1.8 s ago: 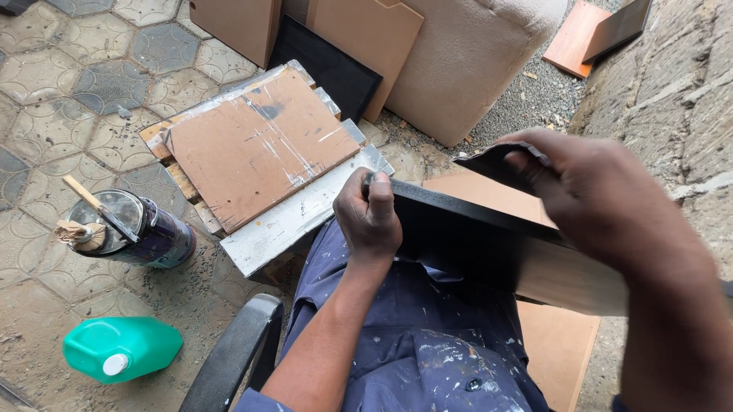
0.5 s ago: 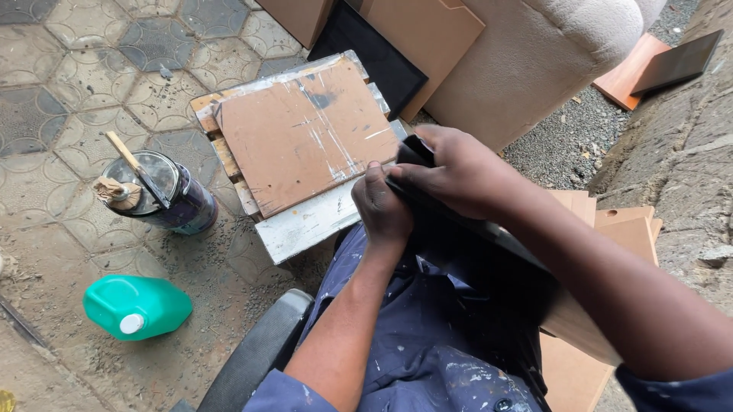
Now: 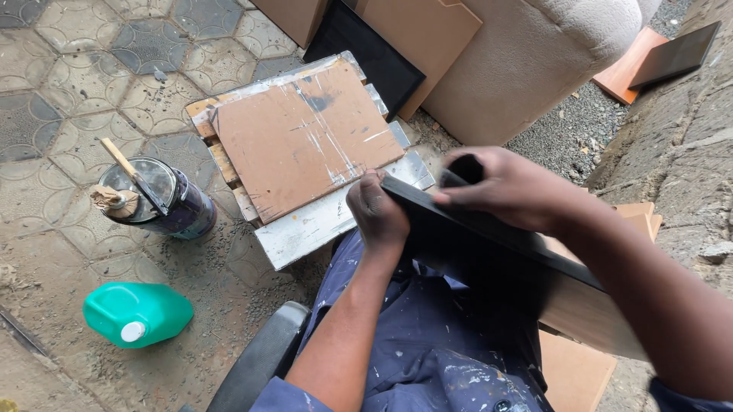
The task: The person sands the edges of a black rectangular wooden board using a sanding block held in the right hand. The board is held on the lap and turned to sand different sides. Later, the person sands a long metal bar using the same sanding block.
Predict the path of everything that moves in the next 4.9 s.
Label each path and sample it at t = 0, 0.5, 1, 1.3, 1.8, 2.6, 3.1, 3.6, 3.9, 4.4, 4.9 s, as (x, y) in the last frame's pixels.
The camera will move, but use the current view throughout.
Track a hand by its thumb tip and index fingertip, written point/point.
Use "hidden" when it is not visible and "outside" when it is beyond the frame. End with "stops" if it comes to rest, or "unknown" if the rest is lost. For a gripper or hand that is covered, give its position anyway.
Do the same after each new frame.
black rectangular wooden board: (510, 263) (510, 249) (467, 239) (442, 243) (456, 230) (449, 245) (449, 239) (452, 236) (437, 241) (441, 235) (442, 232)
folded black sandpaper sheet: (464, 177) (485, 153) (407, 140) (370, 154) (397, 143) (360, 145) (362, 142) (400, 154) (338, 142) (353, 133) (353, 140)
left hand: (368, 176)/(391, 196) (359, 164)/(385, 187) (293, 154)/(318, 173) (287, 161)/(312, 182) (336, 160)/(352, 182) (326, 165)/(342, 189) (316, 170)/(341, 183) (316, 166)/(342, 183) (305, 169)/(335, 188) (309, 163)/(345, 167) (312, 164)/(332, 185)
right hand: (436, 201)/(434, 192) (438, 151)/(447, 138) (377, 141)/(388, 104) (334, 173)/(350, 149) (373, 169)/(385, 160) (328, 169)/(341, 161) (334, 172)/(340, 160) (372, 187)/(379, 173) (316, 171)/(326, 159) (324, 161)/(337, 155) (333, 167)/(340, 155)

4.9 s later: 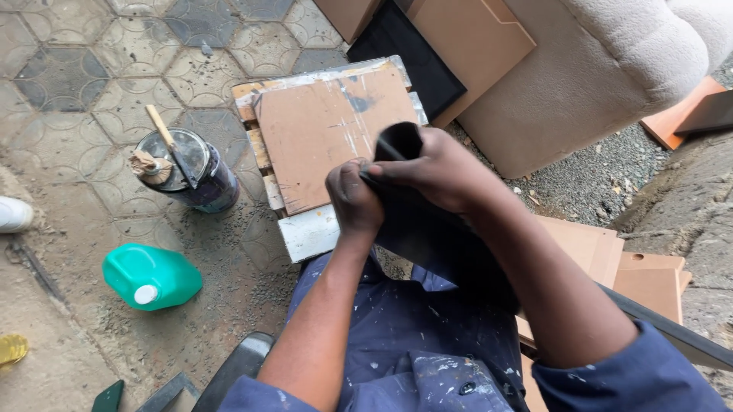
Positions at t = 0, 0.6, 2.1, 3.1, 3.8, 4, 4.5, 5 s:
black rectangular wooden board: (472, 254) (471, 271) (455, 193) (458, 204) (470, 198) (476, 196) stops
folded black sandpaper sheet: (399, 148) (398, 170) (492, 237) (516, 187) (493, 222) (456, 254) (443, 270) (447, 266)
left hand: (353, 164)/(367, 188) (330, 174)/(346, 193) (385, 244)/(371, 231) (391, 252)/(379, 230) (383, 254)/(375, 250) (381, 259)/(378, 258) (384, 258)/(374, 257) (387, 259)/(371, 258)
right hand: (375, 171)/(382, 160) (373, 196)/(399, 184) (466, 234)/(470, 217) (492, 190)/(469, 172) (521, 188)/(511, 179) (447, 215)/(455, 218) (422, 226)/(441, 220) (422, 228)/(445, 214)

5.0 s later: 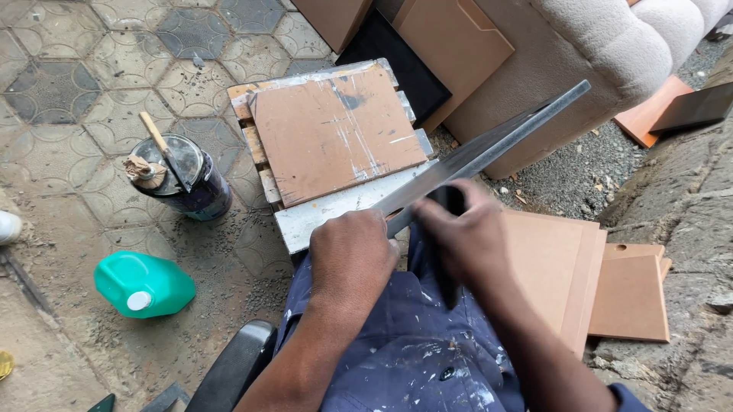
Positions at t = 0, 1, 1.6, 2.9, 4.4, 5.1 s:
folded black sandpaper sheet: (439, 240) (444, 231) (411, 255) (437, 234) (469, 197) (473, 206)
left hand: (381, 235)/(366, 235) (372, 220)/(367, 228) (369, 222)/(371, 225) (369, 221)/(366, 219) (384, 213)/(376, 218) (395, 197)/(390, 207)
right hand: (413, 204)/(435, 193) (424, 194)/(437, 190) (396, 214)/(410, 220) (435, 198)/(445, 194) (466, 142)/(472, 160) (441, 172)/(451, 178)

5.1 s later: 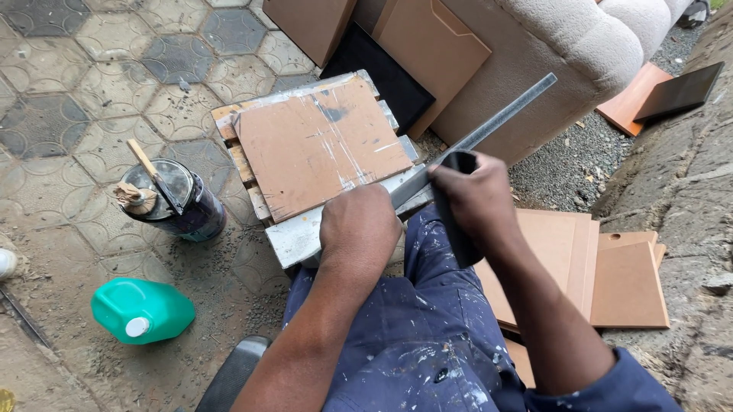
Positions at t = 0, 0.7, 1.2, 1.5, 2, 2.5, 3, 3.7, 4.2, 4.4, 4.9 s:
black rectangular wooden board: (433, 168) (442, 164) (445, 166) (443, 164) (451, 162) (448, 162) (440, 164) (423, 185) (420, 171) (420, 175) (419, 183)
folded black sandpaper sheet: (454, 208) (433, 228) (434, 238) (451, 218) (433, 233) (429, 236) (443, 220) (488, 177) (466, 182) (482, 194) (441, 222)
left hand: (376, 205)/(373, 215) (376, 207)/(373, 218) (376, 208)/(372, 219) (379, 210)/(373, 218) (381, 212)/(373, 219) (378, 215)/(372, 218) (377, 209)/(371, 215) (350, 220)/(347, 220) (388, 189)/(383, 189) (392, 201)/(386, 195) (394, 201)/(388, 201)
right hand: (420, 177)/(430, 183) (390, 190)/(405, 187) (399, 205)/(413, 208) (422, 179)/(433, 181) (434, 174)/(451, 169) (396, 195)/(410, 210) (411, 185)/(422, 187) (482, 151)/(505, 153) (464, 175)/(458, 158) (500, 170)/(497, 158) (419, 183)/(428, 193)

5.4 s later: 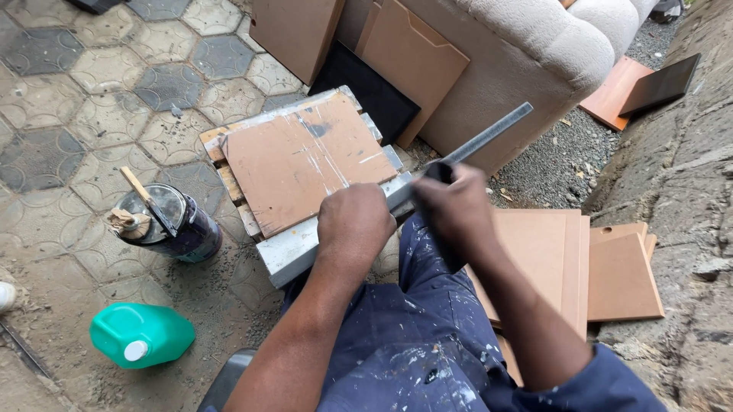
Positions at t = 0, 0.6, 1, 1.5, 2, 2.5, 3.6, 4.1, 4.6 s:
folded black sandpaper sheet: (438, 217) (430, 233) (475, 193) (442, 217) (417, 234) (471, 202) (465, 200) (457, 215) (442, 225)
right hand: (407, 186)/(418, 189) (404, 197)/(412, 204) (449, 158)/(460, 167) (406, 185)/(409, 190) (389, 198)/(401, 212) (448, 167)/(455, 174) (446, 168)/(451, 168) (435, 170)/(435, 186) (418, 192)/(427, 197)

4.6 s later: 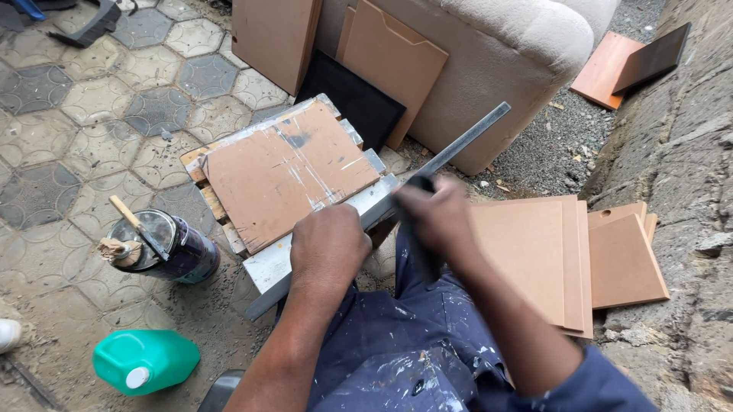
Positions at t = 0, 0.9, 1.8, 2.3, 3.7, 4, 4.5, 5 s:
black rectangular wooden board: (378, 212) (361, 219) (367, 232) (365, 228) stops
folded black sandpaper sheet: (417, 227) (420, 234) (464, 202) (464, 202) (448, 213) (447, 209) (423, 226) (448, 206)
left hand: (350, 229)/(347, 231) (374, 215)/(369, 211) (382, 220)/(375, 223) (377, 221)/(372, 217) (374, 217)/(369, 219) (374, 218)/(369, 212) (370, 217)/(368, 215) (376, 220)/(371, 218)
right hand: (389, 197)/(400, 200) (399, 193)/(409, 196) (446, 171)/(455, 172) (436, 181)/(446, 177) (412, 189)/(424, 194) (415, 176)/(432, 170) (405, 194)/(412, 200) (432, 175)/(440, 171)

